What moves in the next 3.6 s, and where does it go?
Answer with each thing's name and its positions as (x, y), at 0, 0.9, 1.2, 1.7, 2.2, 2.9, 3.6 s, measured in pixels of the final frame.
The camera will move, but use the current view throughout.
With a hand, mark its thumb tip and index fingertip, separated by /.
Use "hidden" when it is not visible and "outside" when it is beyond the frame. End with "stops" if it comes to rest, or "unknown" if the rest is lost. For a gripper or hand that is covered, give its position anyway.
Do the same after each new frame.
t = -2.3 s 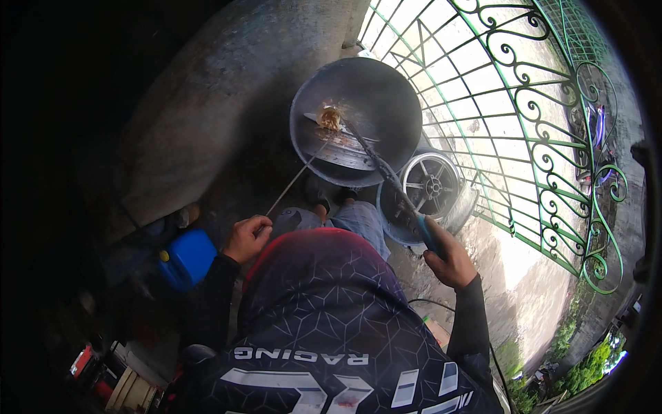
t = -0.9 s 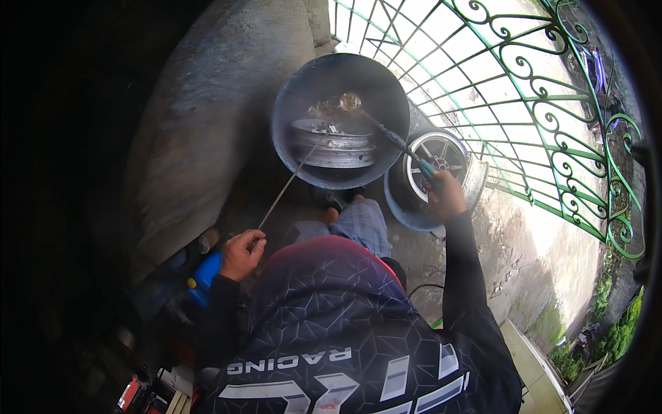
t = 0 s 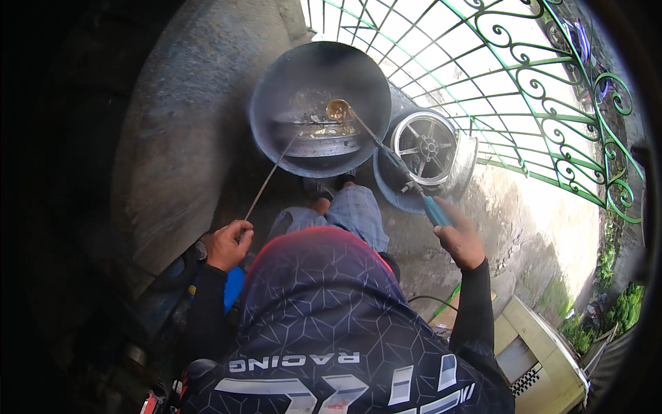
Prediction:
long metal hook rod: (270, 176) (296, 146) (329, 126) (340, 130) (332, 132) (323, 93) (278, 158)
long ladle with teal handle: (391, 157) (382, 109) (388, 95) (375, 111) (378, 104) (379, 96) (365, 102)
silver spoked wheel rim: (321, 131) (324, 107) (323, 109) (333, 105) (329, 102) (332, 81) (333, 96)
left hand: (249, 231)/(248, 226) (283, 177)/(285, 173) (325, 139)/(326, 137) (337, 163)/(334, 163) (328, 172)/(327, 170) (308, 105)/(306, 103) (233, 213)/(234, 205)
right hand: (440, 231)/(437, 201) (425, 176)/(421, 143) (428, 152)/(423, 123) (391, 128)/(386, 117) (415, 144)/(411, 127) (401, 133)/(400, 112) (385, 126)/(380, 121)

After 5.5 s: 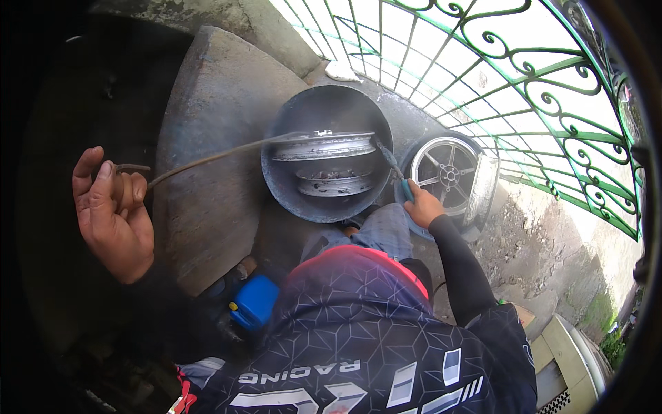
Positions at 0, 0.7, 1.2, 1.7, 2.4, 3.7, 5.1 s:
long metal hook rod: (219, 155) (185, 145) (164, 139) (165, 276) (268, 319) hidden hidden
long ladle with teal handle: (388, 156) (377, 183) (365, 203) (367, 201) (381, 187) (371, 201) (371, 201)
silver spoked wheel rim: (323, 145) (305, 159) (290, 170) (300, 167) (322, 183) hidden hidden
right hand: (405, 204)/(411, 179) (380, 224)/(392, 205) (357, 229)/(373, 217) (366, 224)/(377, 217) (386, 213)/(396, 206) (419, 288)/(422, 289) (360, 245)/(367, 238)

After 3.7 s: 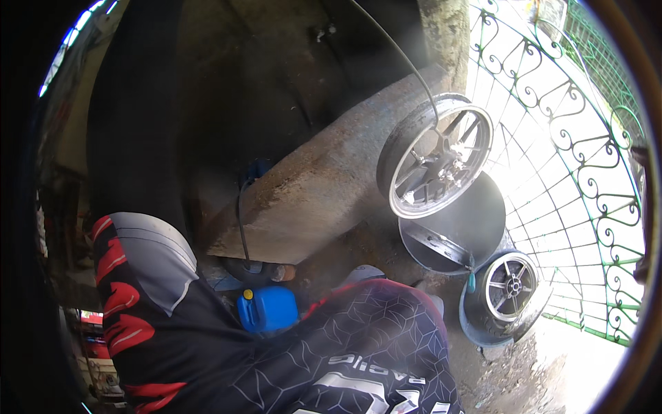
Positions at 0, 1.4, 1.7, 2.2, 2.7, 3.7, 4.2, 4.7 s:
long metal hook rod: hidden hidden hidden (237, 98) (347, 130) (423, 215) (420, 218) (404, 217)
long ladle with teal handle: (471, 267) (471, 267) (471, 267) (471, 267) (471, 267) (476, 247) (483, 248) (470, 252)
right hand: (444, 372)/(443, 375) (447, 298)/(451, 297) (435, 271)/(437, 269) (404, 334)/(413, 336) (442, 312)/(458, 310) (475, 251)/(473, 255) (476, 289)/(470, 290) (478, 299)/(480, 293)

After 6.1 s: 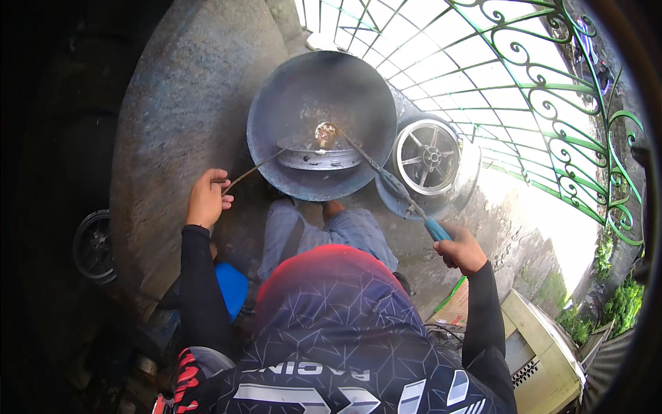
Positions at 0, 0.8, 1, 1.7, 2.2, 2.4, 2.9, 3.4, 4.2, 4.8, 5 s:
long metal hook rod: (253, 169) (241, 164) (265, 170) (343, 158) (269, 215) (270, 216) (275, 206) (283, 203) (289, 206) (287, 225) (291, 224)
long ladle with teal handle: (389, 180) (362, 171) (373, 147) (382, 148) (371, 155) (351, 162) (332, 159) (360, 156) (333, 190) (362, 156) (365, 165)
left hand: (213, 186)/(223, 175) (222, 195)/(229, 177) (248, 200)/(256, 183) (333, 180)/(341, 170) (232, 262)/(244, 239) (235, 266)/(247, 244) (243, 250)/(255, 228) (248, 255)/(261, 237) (258, 257)/(268, 239) (271, 269)/(272, 247) (275, 266)/(277, 247)
right hand: (438, 244)/(430, 228) (403, 230)/(403, 202) (394, 191)/(395, 170) (394, 172)/(390, 172) (375, 179)/(373, 177) (359, 192)/(359, 184) (359, 215)/(363, 189) (364, 186)/(369, 172) (374, 250)/(375, 218) (368, 179)/(370, 167) (372, 174)/(372, 172)

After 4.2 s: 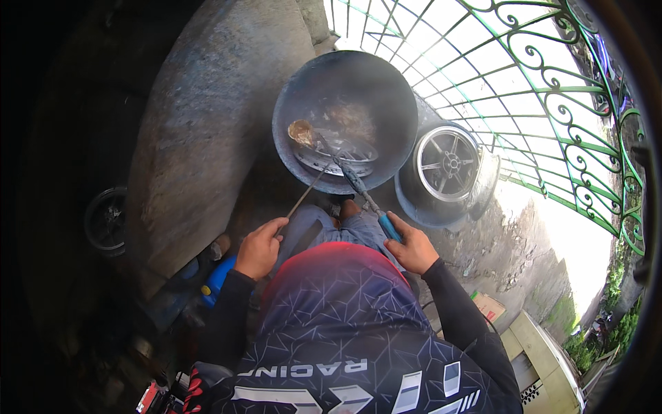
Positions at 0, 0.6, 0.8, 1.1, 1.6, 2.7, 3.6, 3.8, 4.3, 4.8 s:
long metal hook rod: (308, 190) (304, 213) (308, 214) (315, 207) (316, 215) (358, 175) (310, 209) (313, 211) (314, 215) (309, 214)
long ladle with teal handle: (353, 179) (383, 154) (386, 161) (371, 175) (373, 221) (413, 139) (372, 155) (355, 146) (393, 149) (391, 162)
silver spoked wheel rim: (334, 154) (326, 161) (329, 164) (332, 171) (329, 178) (348, 153) (349, 147) (346, 146) (345, 151) (343, 153)
left hand: (271, 238)/(284, 222) (283, 256)/(287, 235) (287, 255)/(291, 237) (290, 254)/(291, 234) (295, 261)/(294, 239) (344, 203)/(341, 192) (287, 272)/(284, 257) (293, 267)/(290, 252) (297, 272)/(290, 260) (288, 269)/(283, 270)
right hand: (389, 242)/(393, 211) (387, 178)/(390, 167) (392, 172)/(392, 170) (409, 206)/(407, 205) (417, 279)/(416, 250) (433, 172)/(432, 157) (377, 176)/(376, 170) (371, 179)/(376, 164) (400, 170)/(396, 164) (435, 208)/(429, 182)

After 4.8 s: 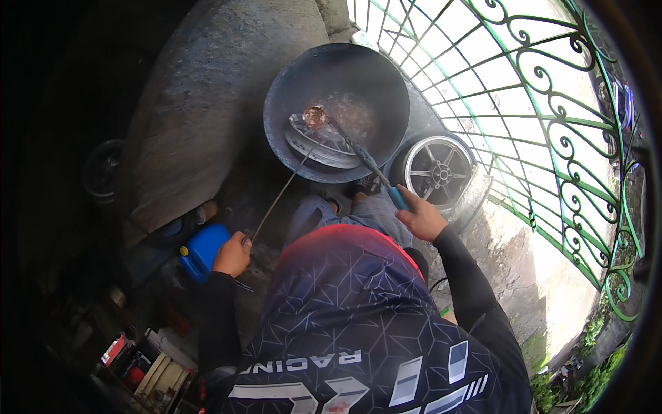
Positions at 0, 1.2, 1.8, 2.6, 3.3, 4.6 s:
long metal hook rod: (279, 195) (311, 181) (319, 189) (316, 187) (262, 189) (276, 186)
long ladle with teal handle: (365, 158) (386, 143) (393, 175) (397, 143) (387, 151) (381, 168)
left hand: (249, 242)/(246, 242) (289, 219)/(280, 232) (293, 231)/(281, 238) (292, 228)/(276, 238) (226, 239)/(226, 251) (245, 233)/(241, 246)
right hand: (400, 213)/(402, 186) (389, 164)/(389, 157) (435, 239)/(438, 209) (410, 186)/(411, 166) (400, 175)/(394, 173) (412, 229)/(415, 200)

